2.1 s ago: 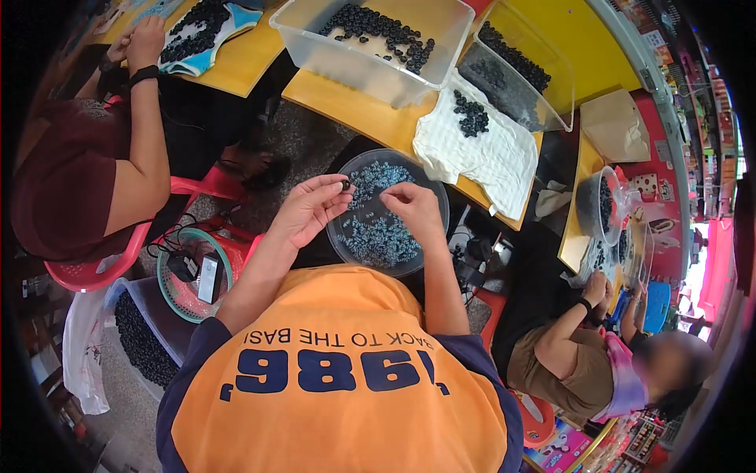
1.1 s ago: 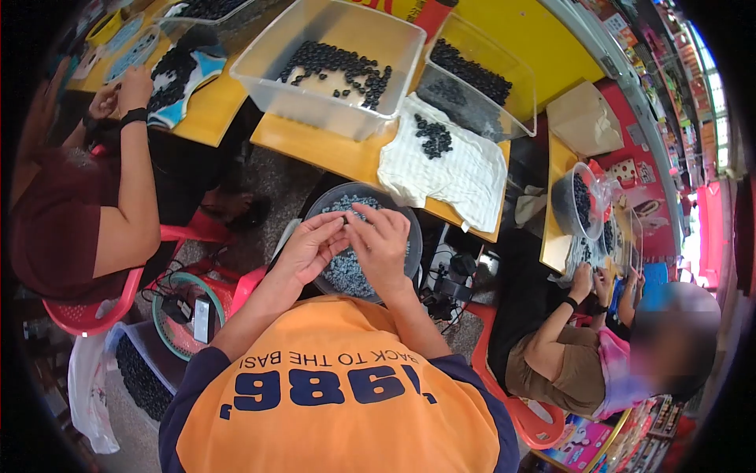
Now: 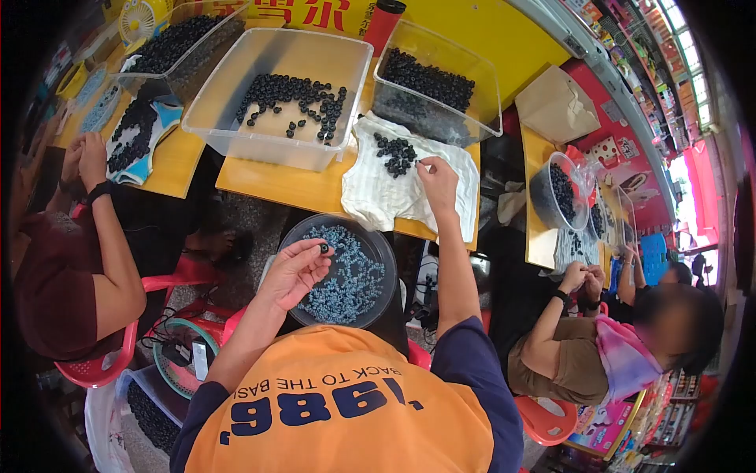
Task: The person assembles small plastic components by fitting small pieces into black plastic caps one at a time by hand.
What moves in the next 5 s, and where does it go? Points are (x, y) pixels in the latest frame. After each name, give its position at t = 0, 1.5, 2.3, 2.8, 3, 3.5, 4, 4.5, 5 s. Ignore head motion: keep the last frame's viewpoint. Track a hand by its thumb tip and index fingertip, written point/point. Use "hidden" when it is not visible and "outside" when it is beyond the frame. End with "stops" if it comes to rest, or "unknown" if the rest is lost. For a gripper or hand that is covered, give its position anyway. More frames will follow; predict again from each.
black plastic cap: (324, 247) (325, 257) (318, 248) (306, 251) (305, 251) (306, 257) (321, 261) (307, 149) hidden
small black plastic insert: hidden (413, 172) (362, 216) (311, 251) hidden hidden hidden hidden hidden
left hand: (314, 248)/(320, 242) (314, 257)/(322, 251) (306, 250)/(314, 241) (296, 256)/(301, 245) (297, 256)/(301, 243) (297, 259)/(297, 237) (315, 264)/(314, 240) (299, 156)/(302, 145) (311, 207)/(317, 196)
right hand: (421, 167)/(425, 164) (415, 184)/(414, 177) (366, 220)/(364, 211) (318, 256)/(316, 247) (315, 256)/(315, 248) (309, 267)/(301, 245) (320, 270)/(316, 258) (415, 208)/(412, 205) (411, 171)/(406, 162)

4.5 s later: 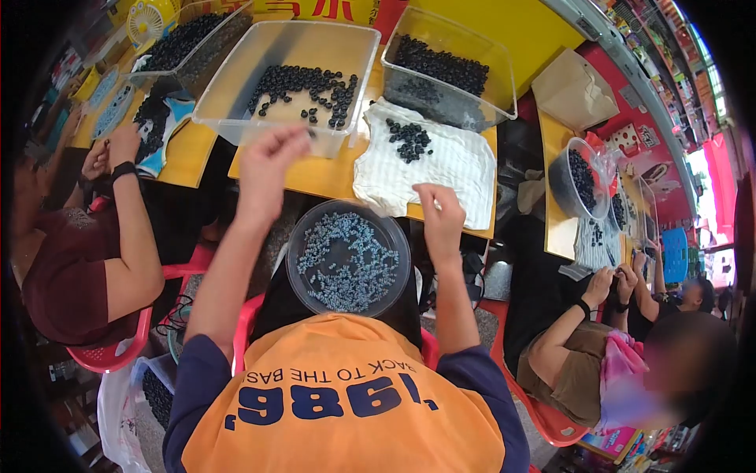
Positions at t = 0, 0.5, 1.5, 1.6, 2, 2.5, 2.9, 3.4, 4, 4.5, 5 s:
black plastic cap: hidden hidden (347, 219) (324, 221) (280, 246) (301, 247) (319, 247) (326, 241) (322, 229) (329, 235) (321, 239)
small black plastic insert: hidden hidden hidden hidden hidden hidden hidden hidden (416, 171) (342, 231) (327, 243)
left hand: (302, 141)/(305, 130) (316, 192)/(322, 180) (334, 223)/(338, 211) (312, 224)/(317, 213) (272, 250)/(274, 242) (292, 251)/(297, 242) (313, 251)/(317, 241) (315, 242)/(321, 236) (312, 230)/(319, 221) (313, 234)/(321, 226) (313, 240)/(319, 231)
right hand: (424, 192)/(421, 189) (423, 157)/(418, 147) (357, 233)/(364, 200) (369, 227)/(373, 200) (354, 262)/(353, 258) (338, 258)/(337, 248) (327, 254)/(324, 241) (408, 175)/(407, 168) (423, 172)/(419, 165) (346, 239)/(344, 226) (332, 251)/(333, 239)

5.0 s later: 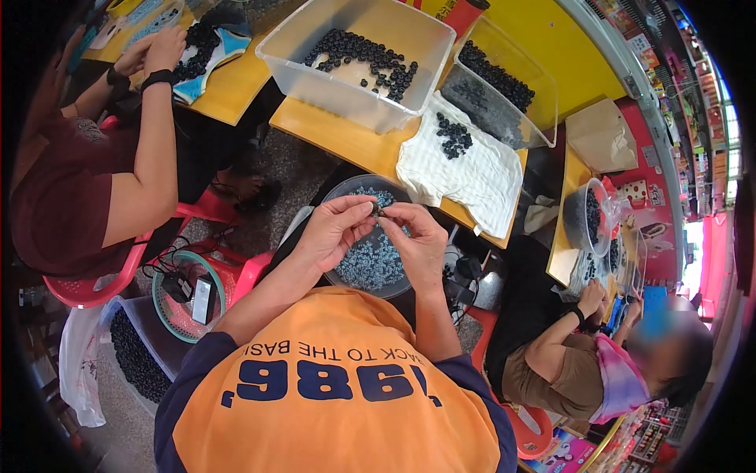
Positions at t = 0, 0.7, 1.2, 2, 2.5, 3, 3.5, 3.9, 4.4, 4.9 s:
black plastic cap: (374, 208) (375, 236) (373, 224) hidden hidden hidden hidden hidden hidden hidden
black plastic cap: hidden hidden hidden hidden (434, 189) (391, 202) (327, 207) (331, 211) (379, 226) (377, 223)
left hand: (365, 206)/(372, 200) (371, 228)/(381, 206) (373, 228)/(379, 214) (403, 131)/(411, 117) (417, 194)/(421, 183) (381, 205)/(387, 195) (318, 208)/(324, 198) (322, 211)/(327, 202) (367, 225)/(373, 217) (367, 226)/(372, 217)
right hand: (384, 222)/(388, 210) (373, 249)/(372, 228) (378, 236)/(380, 221) (451, 156)/(457, 148) (429, 200)/(440, 185) (435, 219)/(446, 202) (391, 243)/(393, 239) (382, 240)/(385, 234) (394, 232)/(393, 223) (384, 234)/(387, 223)

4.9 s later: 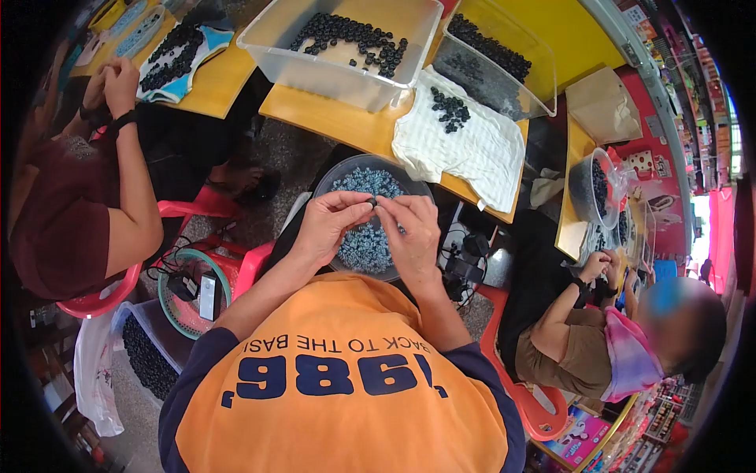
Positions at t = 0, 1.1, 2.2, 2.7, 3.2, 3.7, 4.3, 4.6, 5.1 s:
black plastic cap: (372, 202) (377, 172) (381, 214) (381, 207) (381, 200) (381, 207) (379, 207) (376, 217) (372, 226)
left hand: (363, 206)/(367, 196) (366, 173)/(372, 167) (374, 205)/(379, 188) (372, 201)/(378, 191) (368, 198)/(372, 192) (369, 203)/(375, 199) (364, 203)/(370, 199) (367, 212)/(372, 206) (366, 232)/(375, 212)
right hand: (380, 213)/(382, 201) (443, 151)/(445, 148) (378, 226)/(382, 209) (380, 222)/(383, 206) (386, 210)/(392, 201) (383, 219)/(389, 206) (379, 216)/(388, 209) (374, 229)/(381, 214) (368, 245)/(369, 231)

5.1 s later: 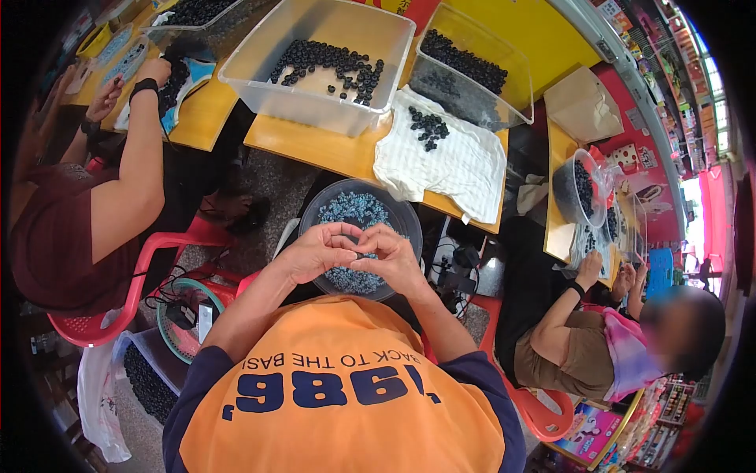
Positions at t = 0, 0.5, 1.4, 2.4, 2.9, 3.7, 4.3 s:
black plastic cap: hidden hidden hidden (398, 187) (368, 208) (374, 215) (366, 217)
left hand: (352, 256)/(360, 236) (352, 186)/(354, 175) (345, 183)/(350, 173) (369, 200)/(376, 195) (359, 206)/(367, 201) (363, 215)/(370, 212) (359, 213)/(363, 208)
right hand: (355, 267)/(355, 254) (414, 210)/(419, 205) (454, 142)/(454, 138) (394, 199)/(411, 171) (372, 221)/(372, 200) (381, 221)/(380, 209) (407, 213)/(407, 204)

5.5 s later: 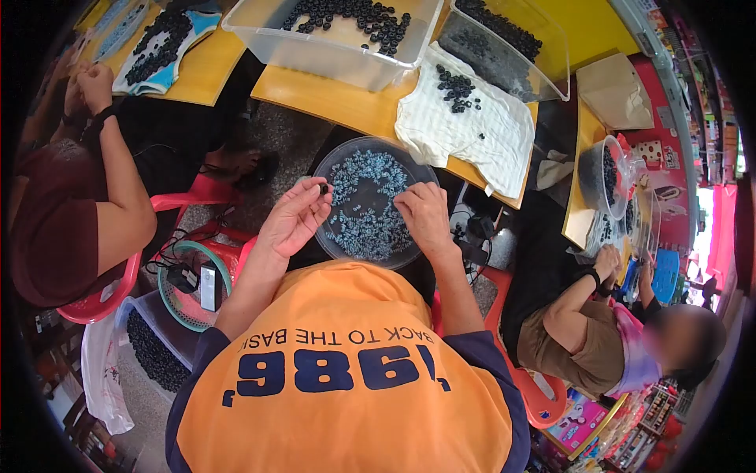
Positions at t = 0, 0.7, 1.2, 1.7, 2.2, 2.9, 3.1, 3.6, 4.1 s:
black plastic cap: (324, 188) (363, 195) (371, 199) (373, 200) (370, 197) (395, 179) (387, 178) (375, 181) (374, 185)
small black plastic insert: (481, 136) (481, 136) (481, 136) (481, 136) (481, 136) (441, 153) (425, 168) (387, 184) hidden
left hand: (312, 189)/(320, 180) (354, 194)/(361, 188) (360, 202)/(369, 193) (361, 200)/(369, 191) (358, 196)/(369, 188) (382, 177)/(393, 170) (372, 177)/(383, 170) (359, 178)/(370, 170) (361, 183)/(370, 172)
right hand: (401, 205)/(401, 200) (397, 205)/(401, 199) (380, 211)/(386, 205) (384, 207)/(388, 200) (492, 145)/(495, 138) (447, 161)/(447, 145) (429, 174)/(425, 158) (391, 195)/(395, 181) (382, 198)/(386, 187)

